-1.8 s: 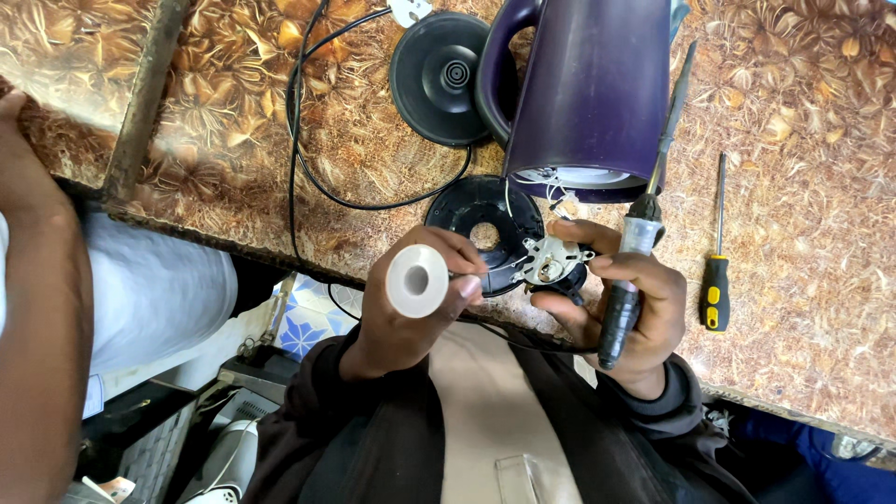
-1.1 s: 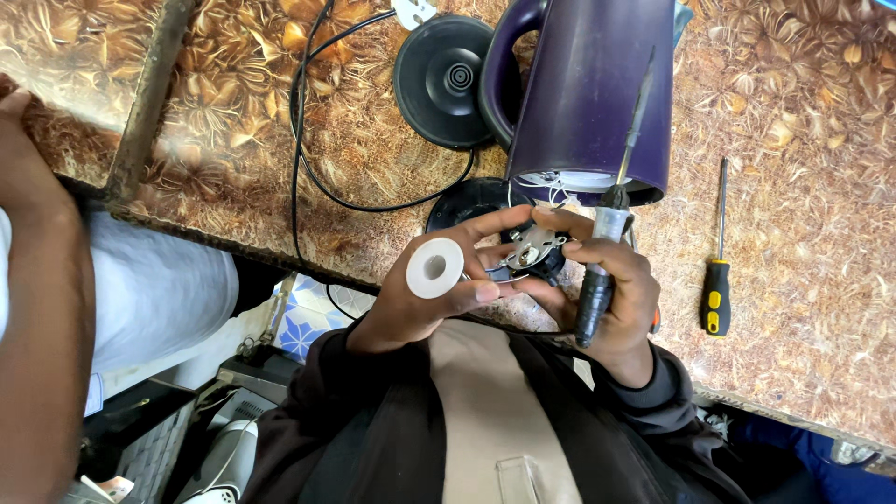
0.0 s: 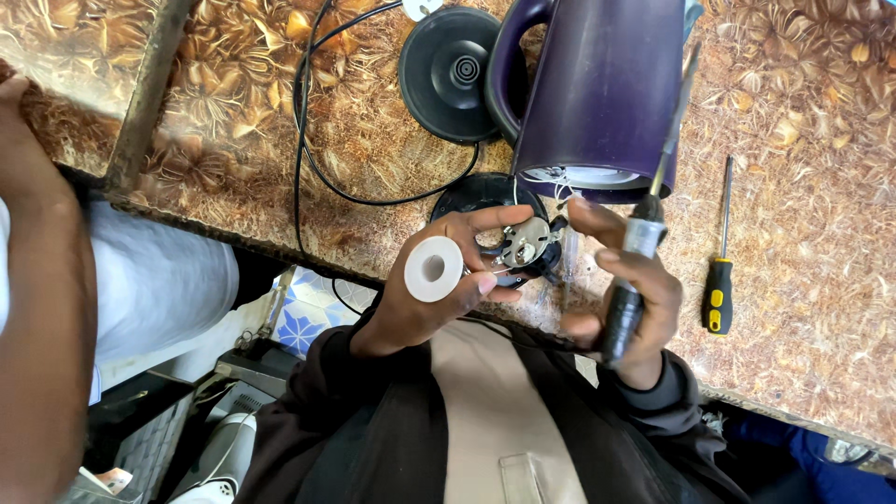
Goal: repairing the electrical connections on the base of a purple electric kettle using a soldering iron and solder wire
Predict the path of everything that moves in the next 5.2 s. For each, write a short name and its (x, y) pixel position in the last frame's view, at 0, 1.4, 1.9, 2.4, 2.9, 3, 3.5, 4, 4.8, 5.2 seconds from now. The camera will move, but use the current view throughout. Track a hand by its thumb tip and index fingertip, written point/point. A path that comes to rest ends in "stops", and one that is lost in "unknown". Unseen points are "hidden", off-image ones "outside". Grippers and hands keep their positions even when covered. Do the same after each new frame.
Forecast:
soldering iron: (647, 221) (639, 354) (637, 352) (630, 356) (656, 382) (657, 388) (639, 365) (640, 358) (660, 383) (679, 264)
black and metal kettle thermostat connector: (531, 246) (518, 230) (521, 232) (521, 234) (522, 234) (523, 234) (528, 236) (527, 239) (528, 240) (534, 264)
right hand: (571, 330)/(599, 257) (721, 452)/(667, 356) (715, 439)/(666, 353) (716, 459)/(670, 362) (720, 465)/(683, 385) (734, 486)/(685, 395) (736, 479)/(678, 375) (745, 465)/(681, 368) (776, 501)/(715, 410) (637, 334)/(653, 293)

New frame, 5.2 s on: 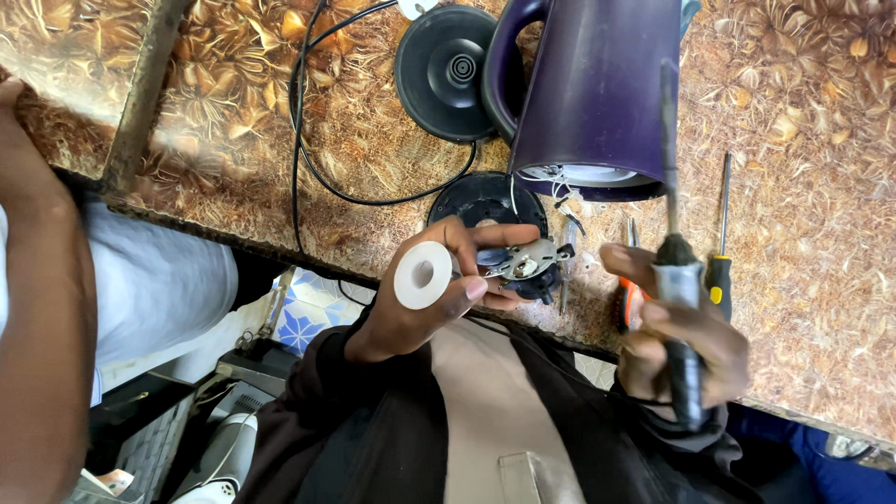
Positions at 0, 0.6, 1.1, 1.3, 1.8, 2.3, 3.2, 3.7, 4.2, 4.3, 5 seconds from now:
white solder wire spool: (423, 274) (445, 273) (430, 249) (431, 249) (419, 269) (423, 280) (435, 319) (422, 278) (426, 292) stops
soldering iron: (676, 265) (636, 216) (641, 206) (638, 205) (629, 206) (617, 213) (618, 210) (606, 213) stops
black and metal kettle thermostat connector: (531, 266) (556, 259) (562, 247) (560, 247) (553, 248) (541, 253) (543, 250) (533, 253) (532, 253) (531, 252) (533, 244)
left hand: (483, 281)/(471, 277) (501, 300)/(501, 292) (466, 270)/(471, 257) (475, 264)/(476, 265) (490, 289)/(478, 285) (493, 285)/(479, 274) (503, 291)/(491, 286) (492, 297)/(477, 283) (493, 293)/(476, 281) (496, 291)/(479, 281) (497, 283)/(481, 276)
right hand: (635, 335)/(650, 294) (559, 293)/(613, 260) (563, 283)/(621, 248) (563, 283)/(617, 244) (555, 282)/(609, 245) (547, 284)/(597, 253) (544, 275)/(591, 242) (537, 280)/(583, 245) (536, 283)/(576, 244) (535, 281)/(575, 242) (537, 290)/(584, 243)

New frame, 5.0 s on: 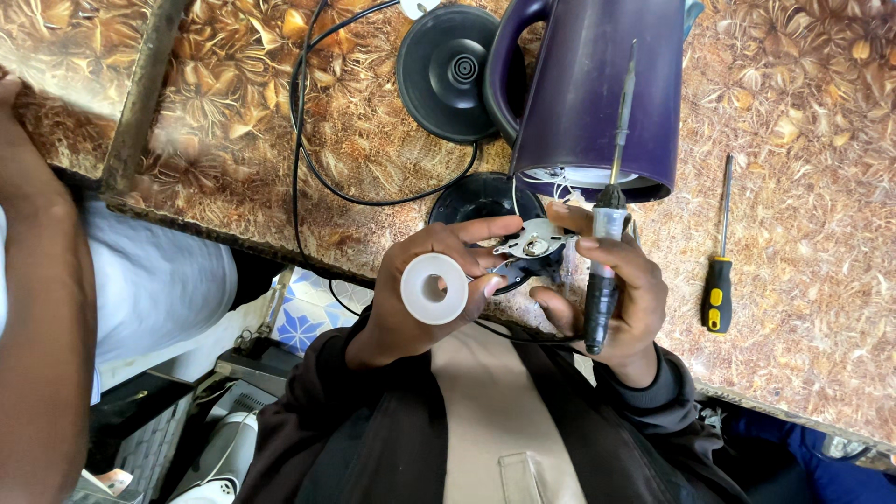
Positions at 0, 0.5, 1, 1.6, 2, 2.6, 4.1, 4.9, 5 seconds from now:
white solder wire spool: (434, 288) (431, 292) (431, 294) (430, 298) (430, 300) (426, 300) (417, 277) (423, 287) (427, 290)
soldering iron: (610, 210) (747, 362) (653, 390) (645, 372) (642, 370) (643, 376) (641, 394) (607, 219) (597, 211)
black and metal kettle thermostat connector: (535, 244) (528, 232) (531, 226) (527, 228) (528, 229) (530, 229) (514, 229) (527, 255) (530, 256)
left hand: (499, 282)/(483, 275) (494, 279)/(474, 275) (495, 280)/(476, 274) (493, 283)/(472, 278) (493, 285)/(471, 280) (492, 285)/(470, 278) (477, 255)/(460, 247) (486, 269)/(472, 263) (489, 271)/(475, 265)
right hand: (538, 289)/(586, 242) (761, 498)/(759, 405) (663, 454)/(673, 413) (744, 499)/(677, 400) (733, 495)/(677, 400) (725, 490)/(671, 405) (707, 490)/(680, 427) (557, 318)/(599, 240) (527, 309)/(584, 242)

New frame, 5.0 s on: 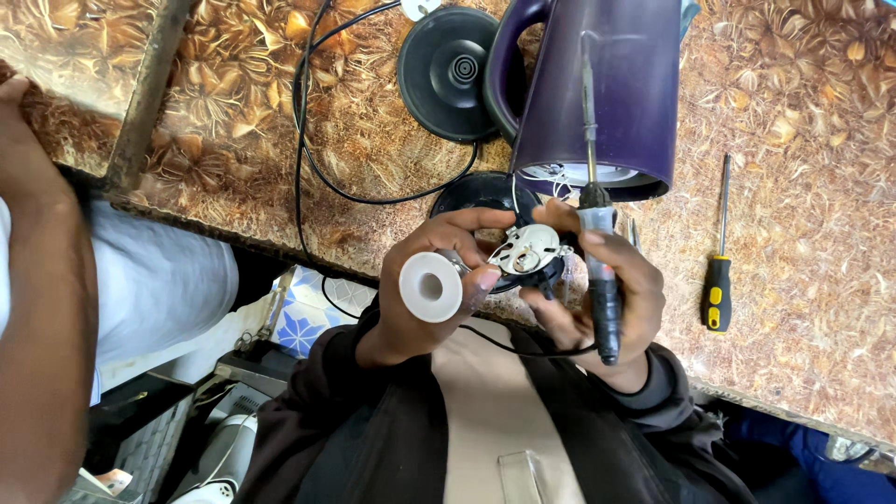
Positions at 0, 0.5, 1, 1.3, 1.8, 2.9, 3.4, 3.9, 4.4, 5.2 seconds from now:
white solder wire spool: (430, 287) (433, 254) (413, 232) (411, 232) (413, 229) (419, 229) (418, 229) (420, 231) (421, 230) (414, 235)
soldering iron: (596, 209) (562, 211) (716, 318) (701, 394) (640, 317) (627, 316) (637, 325) (630, 329) (627, 331) (717, 346)
black and metal kettle thermostat connector: (531, 253) (519, 260) (487, 220) (488, 218) (489, 212) (497, 216) (497, 215) (498, 219) (500, 219) (489, 217)
left hand: (490, 268)/(477, 263) (491, 258)/(478, 251) (459, 226)/(477, 195) (462, 227)/(482, 195) (463, 221)/(479, 189) (467, 224)/(485, 196) (469, 223)/(488, 196) (471, 225)/(490, 197) (472, 227)/(491, 199) (471, 238)/(491, 186)
right hand: (529, 306)/(584, 239) (522, 295)/(558, 242) (779, 440)/(752, 330) (801, 470)/(743, 395) (727, 400)/(681, 313) (675, 378)/(665, 307) (720, 399)/(683, 317) (710, 401)/(675, 321) (715, 399)/(683, 333) (794, 461)/(769, 357)

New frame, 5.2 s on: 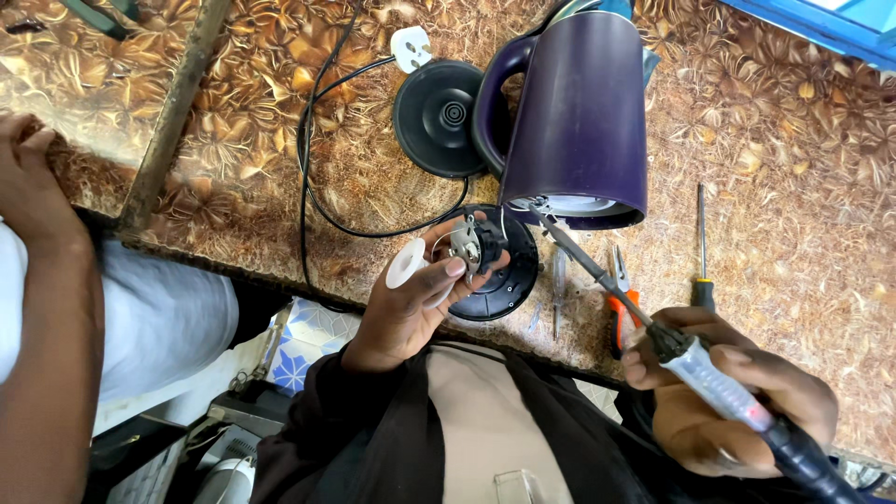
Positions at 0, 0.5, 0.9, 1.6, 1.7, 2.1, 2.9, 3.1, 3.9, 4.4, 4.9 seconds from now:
white solder wire spool: (406, 263) (409, 268) (406, 279) (405, 287) (405, 289) (404, 293) (405, 297) (406, 298) (408, 301) (412, 298) (418, 296)
soldering iron: (682, 354) (697, 373) (697, 360) (667, 377) (657, 378) (640, 370) (635, 386) (635, 386) (647, 391) (648, 381) (654, 377)
black and metal kettle thermostat connector: (475, 245) (469, 253) (472, 258) (471, 277) (471, 282) (471, 283) (472, 286) (473, 287) (475, 292) (480, 290) (484, 287)
left hand: (458, 264)/(477, 218) (460, 269)/(474, 225) (459, 282)/(469, 228) (448, 298)/(465, 249) (448, 301)/(461, 254) (453, 306)/(455, 264) (456, 310)/(449, 273) (462, 317)/(449, 276) (460, 318)/(450, 285) (466, 312)/(454, 280) (473, 309)/(460, 277)
right hand: (754, 455)/(730, 363) (744, 441)/(746, 378) (728, 400)/(779, 386) (773, 441)/(696, 376) (764, 435)/(698, 380) (717, 422)/(682, 371) (718, 471)/(683, 393) (716, 475)/(684, 396) (738, 471)/(698, 397) (738, 455)/(697, 381) (748, 450)/(703, 382)

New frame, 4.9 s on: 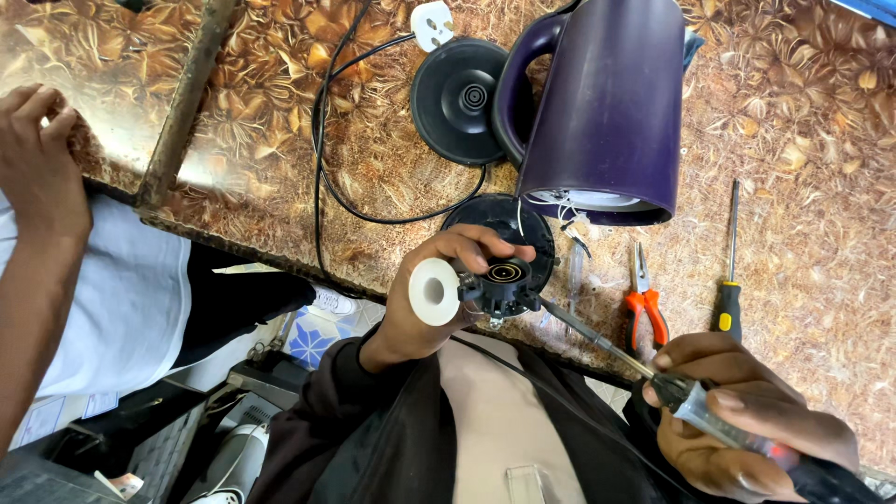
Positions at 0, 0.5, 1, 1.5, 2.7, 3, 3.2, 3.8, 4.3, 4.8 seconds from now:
soldering iron: (682, 393) (683, 397) (685, 401) (691, 412) (694, 425) (691, 418) (693, 409) (694, 392) (703, 399) (695, 394)
right hand: (784, 483)/(736, 404) (779, 466)/(733, 397) (775, 481)/(733, 405) (786, 501)/(741, 428) outside/(740, 436) (784, 502)/(741, 428) (797, 499)/(744, 416) (788, 470)/(751, 393) (720, 418)/(756, 397) (752, 447)/(751, 396)

